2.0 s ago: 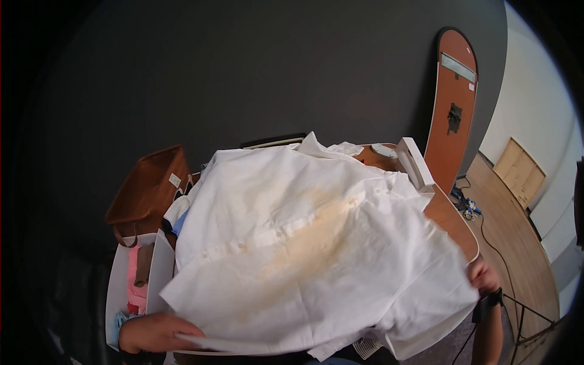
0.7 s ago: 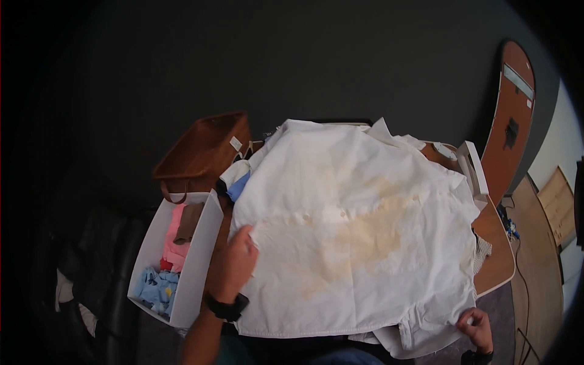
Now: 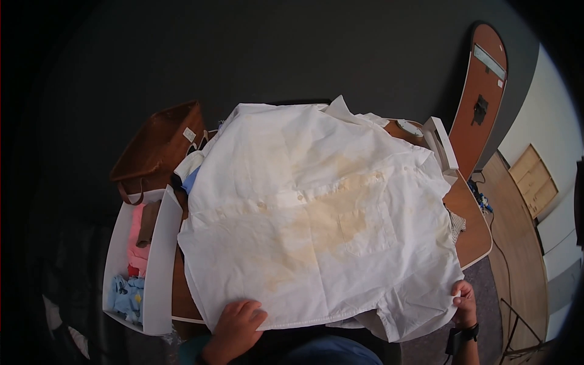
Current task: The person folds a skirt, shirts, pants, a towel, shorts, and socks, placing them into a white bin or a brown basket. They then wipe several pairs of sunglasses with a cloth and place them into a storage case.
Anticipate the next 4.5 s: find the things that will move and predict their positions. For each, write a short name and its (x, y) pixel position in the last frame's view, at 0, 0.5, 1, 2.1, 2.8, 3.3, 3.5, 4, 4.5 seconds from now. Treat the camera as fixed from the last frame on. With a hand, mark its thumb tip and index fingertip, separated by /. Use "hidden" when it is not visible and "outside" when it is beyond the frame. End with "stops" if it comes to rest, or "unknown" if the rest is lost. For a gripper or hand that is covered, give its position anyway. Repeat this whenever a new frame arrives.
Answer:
white stained button-up shirt: (321, 217) (339, 246) (353, 246) (325, 194) (347, 190) (368, 199) (350, 264) (331, 276) (319, 244)
left hand: (260, 332)/(264, 316) (174, 345)/(167, 337) outside/(212, 361) (234, 303)/(234, 300) (256, 127)/(250, 121) (200, 197)/(180, 192) (233, 348)/(229, 327) (236, 279)/(232, 243) (168, 218)/(169, 225)
right hand: (454, 300)/(455, 295) (526, 296)/(520, 285) (528, 284)/(521, 276) (385, 87)/(381, 87) (430, 82)/(422, 83) (491, 154)/(481, 151) (449, 298)/(438, 301) (440, 228)/(439, 209) (483, 184)/(476, 172)

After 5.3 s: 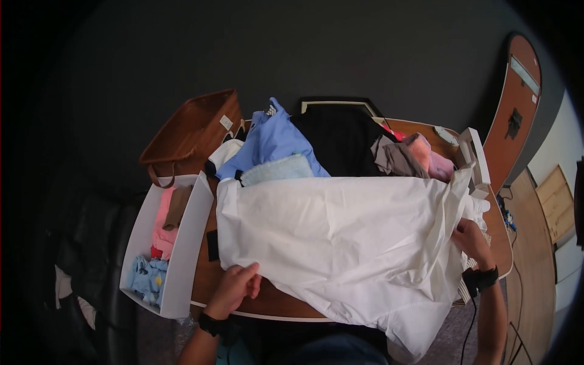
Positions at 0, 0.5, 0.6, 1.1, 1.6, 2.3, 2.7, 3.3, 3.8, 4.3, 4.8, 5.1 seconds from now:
white stained button-up shirt: (351, 242) (355, 246) (356, 249) (347, 254) (347, 258) (361, 258) (358, 261) (346, 269) (343, 274) (348, 235) (353, 211) (339, 207)
left hand: (254, 262)/(258, 279) (249, 248)/(246, 224) (262, 264)/(255, 229) (227, 316)/(228, 307) (239, 270)/(251, 264) (205, 281)/(215, 265) (196, 285)/(207, 272) (210, 265)/(199, 247) (232, 245)/(236, 233) (174, 203)/(162, 205) (213, 171)/(211, 176) (194, 162)/(196, 172)
right hand: (452, 229)/(451, 228) (527, 240)/(515, 220) (518, 265)/(508, 248) (504, 252)/(491, 243) (507, 304)/(497, 300) (473, 214)/(464, 217) (503, 201)/(491, 199) (477, 215)/(467, 218) (475, 201)/(464, 204) (536, 157)/(522, 153) (465, 140)/(462, 148) (463, 142)/(459, 147)

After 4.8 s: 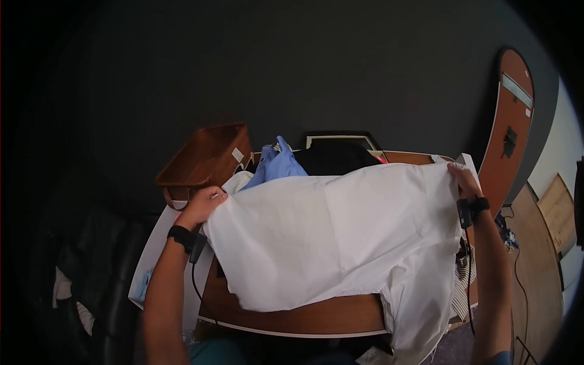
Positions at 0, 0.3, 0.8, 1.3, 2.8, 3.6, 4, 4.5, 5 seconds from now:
white stained button-up shirt: (347, 233) (335, 230) (350, 233) (361, 233) (366, 239) (362, 241) (359, 239) (364, 240) (363, 244)
left hand: (226, 195)/(224, 200) (209, 187)/(211, 196) (205, 183)/(205, 180) (374, 301)/(377, 302) (331, 278)/(335, 284) (381, 340)/(388, 337) (410, 353)/(422, 333) (410, 332)/(415, 336) (413, 340)/(422, 330)
right hand: (451, 163)/(449, 171) (449, 165)/(447, 170) (457, 181)/(462, 179) (428, 336)/(439, 332) (415, 355)/(419, 341) (455, 338)/(446, 323) (455, 335)/(454, 336) (479, 329)/(468, 326) (429, 351)/(416, 342)

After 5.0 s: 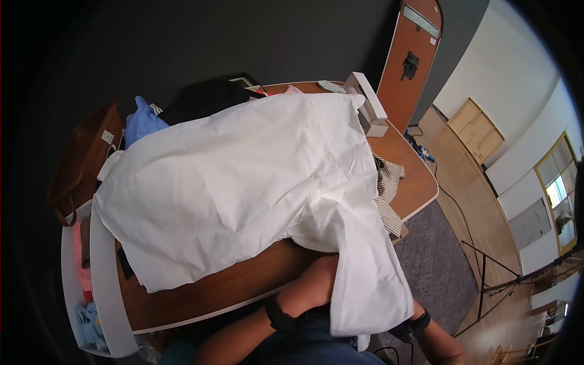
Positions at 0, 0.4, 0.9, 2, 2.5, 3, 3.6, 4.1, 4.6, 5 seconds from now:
white stained button-up shirt: (255, 187) (254, 187) (255, 190) (263, 189) (242, 193) (182, 193) (213, 185) (205, 189) (216, 187) (238, 193)
left hand: (356, 281)/(362, 267) (360, 282)/(364, 266) (359, 267)/(366, 254) (346, 307)/(352, 288) (321, 317)/(349, 300) (154, 284)/(172, 278) (146, 262)/(137, 245) (118, 233)/(113, 234) (129, 231)/(124, 227) (114, 259)/(116, 239)
right hand: (380, 288)/(359, 281) (355, 292)/(353, 272) (389, 283)/(382, 261) (395, 293)/(374, 295) (412, 274)/(391, 257) (198, 215)/(191, 197) (328, 145)/(322, 146) (329, 137)/(323, 139) (338, 122)/(324, 123) (432, 102)/(414, 92)

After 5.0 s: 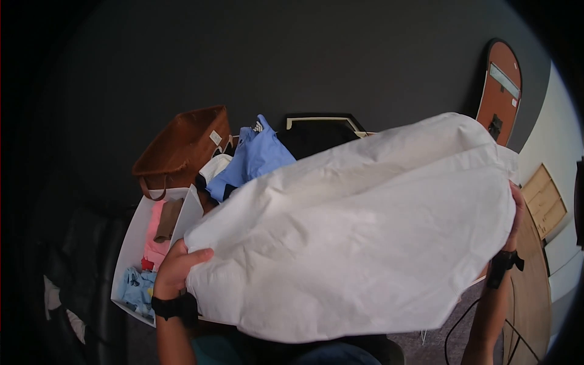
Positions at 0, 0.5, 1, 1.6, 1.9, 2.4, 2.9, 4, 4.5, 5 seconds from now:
white stained button-up shirt: (356, 237) (378, 271) (324, 273) (312, 279) (314, 278) (314, 279) (314, 282) (331, 283) (334, 282) (339, 279)
left hand: (209, 252)/(214, 235) (277, 274)/(266, 261) (260, 284)/(269, 267) (208, 260)/(225, 252) (219, 266)/(241, 261) (253, 289)/(252, 271) (240, 297)/(231, 264) (262, 291)/(265, 283) (294, 298)/(303, 286) (316, 293)/(319, 283)
right hand: (510, 186)/(498, 175) (493, 228)/(486, 220) (324, 331)/(306, 292) (352, 305)/(342, 279) (325, 306)/(309, 276) (310, 306)/(293, 279) (359, 338)/(352, 311) (393, 314)/(391, 302) (389, 297)/(371, 266) (410, 291)/(422, 265)

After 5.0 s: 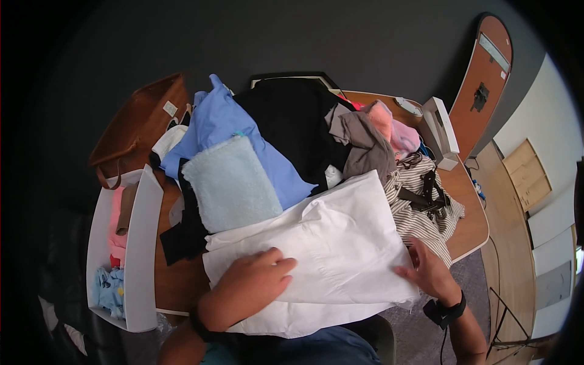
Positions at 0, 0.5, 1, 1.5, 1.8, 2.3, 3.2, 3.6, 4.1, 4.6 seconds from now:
white stained button-up shirt: (315, 260) (323, 262) (262, 275) (262, 286) (250, 301) (192, 294) (108, 259) (106, 263) (111, 257) (106, 251)
left hand: (288, 281)/(290, 268) (316, 291)/(319, 254) (214, 255)/(230, 245) (226, 255)/(217, 239) (218, 266)/(208, 248) (156, 307)/(165, 268) (98, 242)/(99, 221) (112, 300)/(106, 282) (132, 304)/(123, 286) (122, 297)/(111, 284)
right hand: (398, 269)/(410, 238) (389, 286)/(372, 226) (252, 329)/(229, 280) (285, 265)/(288, 231) (271, 295)/(258, 277) (224, 303)/(210, 262) (117, 234)/(125, 229) (124, 240)/(122, 225) (132, 228)/(126, 221) (157, 278)/(141, 255)

